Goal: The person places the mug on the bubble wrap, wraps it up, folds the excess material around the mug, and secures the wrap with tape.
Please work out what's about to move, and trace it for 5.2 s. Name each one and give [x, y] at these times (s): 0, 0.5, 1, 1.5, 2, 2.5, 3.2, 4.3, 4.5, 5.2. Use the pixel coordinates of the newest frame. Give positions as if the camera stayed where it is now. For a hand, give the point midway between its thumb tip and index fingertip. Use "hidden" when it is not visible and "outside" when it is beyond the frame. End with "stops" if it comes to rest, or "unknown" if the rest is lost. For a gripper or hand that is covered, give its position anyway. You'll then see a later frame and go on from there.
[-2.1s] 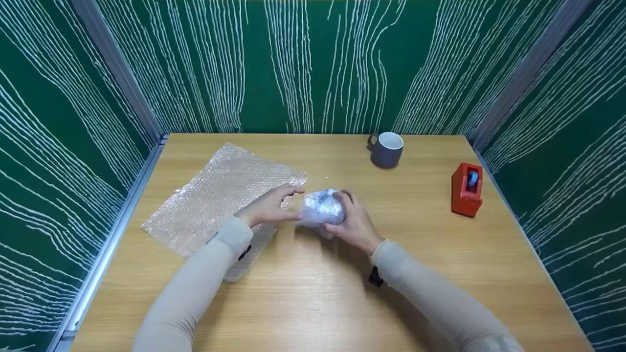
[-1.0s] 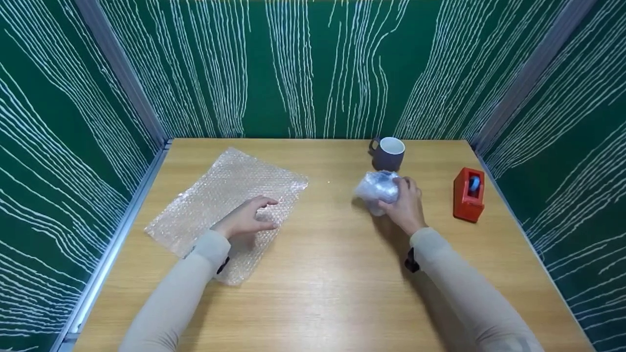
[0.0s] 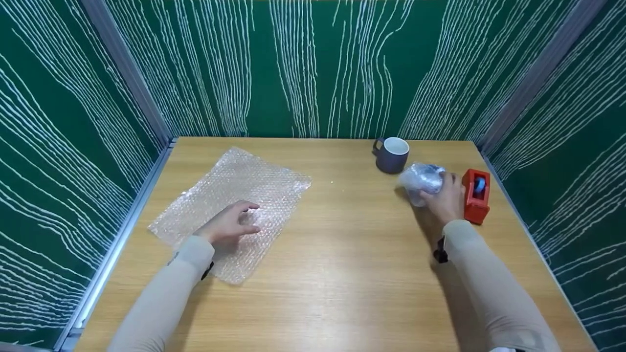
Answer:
bubble wrap sheet: [232, 204] [232, 204] [232, 204] [232, 208] [241, 212] [263, 221] [286, 233] [319, 233] stops
left hand: [272, 216] [260, 218] [246, 213] [233, 217] [241, 221] [259, 225] [277, 230] [282, 225] stops
right hand: [443, 179] [442, 177] [418, 176] [384, 192] [363, 204] [356, 210] [346, 228] [377, 241] [380, 241] [392, 180]

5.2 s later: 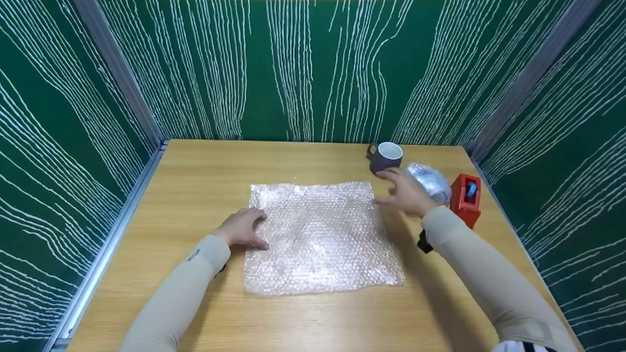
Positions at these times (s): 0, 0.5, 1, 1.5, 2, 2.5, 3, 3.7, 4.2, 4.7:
dark grey mug: [386, 158] [384, 158] [384, 157] [383, 156] [383, 156] [377, 161] [367, 166] [368, 166] [367, 166] [364, 157]
right hand: [386, 185] [393, 159] [393, 154] [390, 155] [389, 156] [385, 162] [383, 161] [386, 160] [383, 162] [379, 153]

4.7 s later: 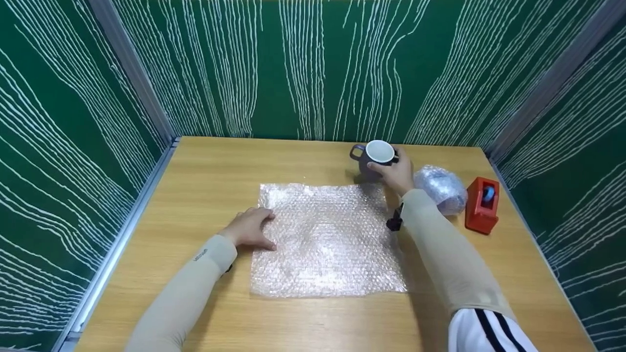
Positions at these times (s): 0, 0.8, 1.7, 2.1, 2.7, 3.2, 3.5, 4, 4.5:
bubble wrap sheet: [326, 239] [326, 239] [326, 239] [326, 239] [326, 239] [326, 239] [321, 267] [326, 271] [327, 287]
dark grey mug: [377, 158] [351, 181] [328, 221] [329, 225] stops
left hand: [289, 231] [289, 231] [289, 230] [290, 231] [287, 222] [282, 200] [281, 191] [283, 192] [295, 182]
right hand: [392, 154] [368, 177] [344, 215] [345, 220] stops

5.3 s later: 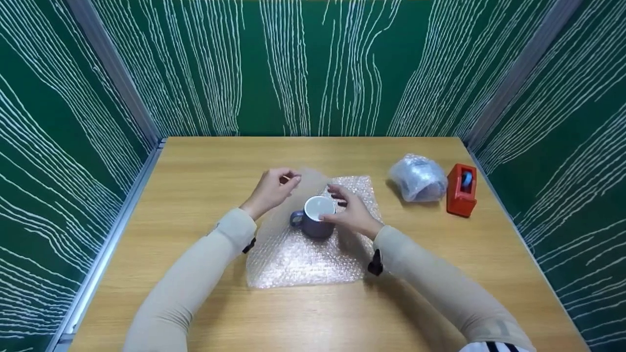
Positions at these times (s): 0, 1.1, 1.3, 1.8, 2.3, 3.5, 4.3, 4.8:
left hand: [313, 177] [330, 190] [328, 192] [333, 199] [332, 206] [319, 200] [314, 198] [315, 192]
right hand: [336, 199] [345, 199] [349, 207] [352, 218] [357, 217] [382, 240] [386, 254] [379, 234]

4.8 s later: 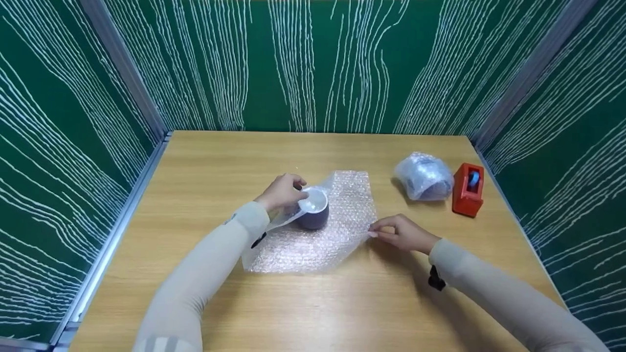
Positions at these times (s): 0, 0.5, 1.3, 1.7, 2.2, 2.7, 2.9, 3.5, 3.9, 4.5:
bubble wrap sheet: [313, 234] [307, 232] [300, 223] stops
left hand: [320, 188] [315, 190] [319, 194] [317, 198] [315, 202] [313, 195] stops
right hand: [383, 232] [372, 212] [349, 185] [339, 180] [331, 178] [326, 180] [326, 180] [330, 191] [327, 206] [325, 213]

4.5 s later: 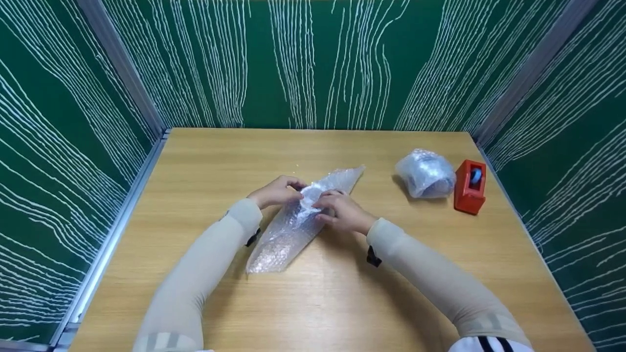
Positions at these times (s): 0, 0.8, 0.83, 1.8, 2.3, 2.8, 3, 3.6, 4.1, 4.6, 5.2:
bubble wrap sheet: [297, 220] [310, 225] [311, 225] [317, 227] stops
dark grey mug: [310, 204] [314, 204] [314, 204] [321, 205] stops
right hand: [327, 211] [339, 210] [340, 210] [344, 185] [340, 184] [338, 187] [338, 187] [343, 179] [349, 172] [345, 168] [341, 173]

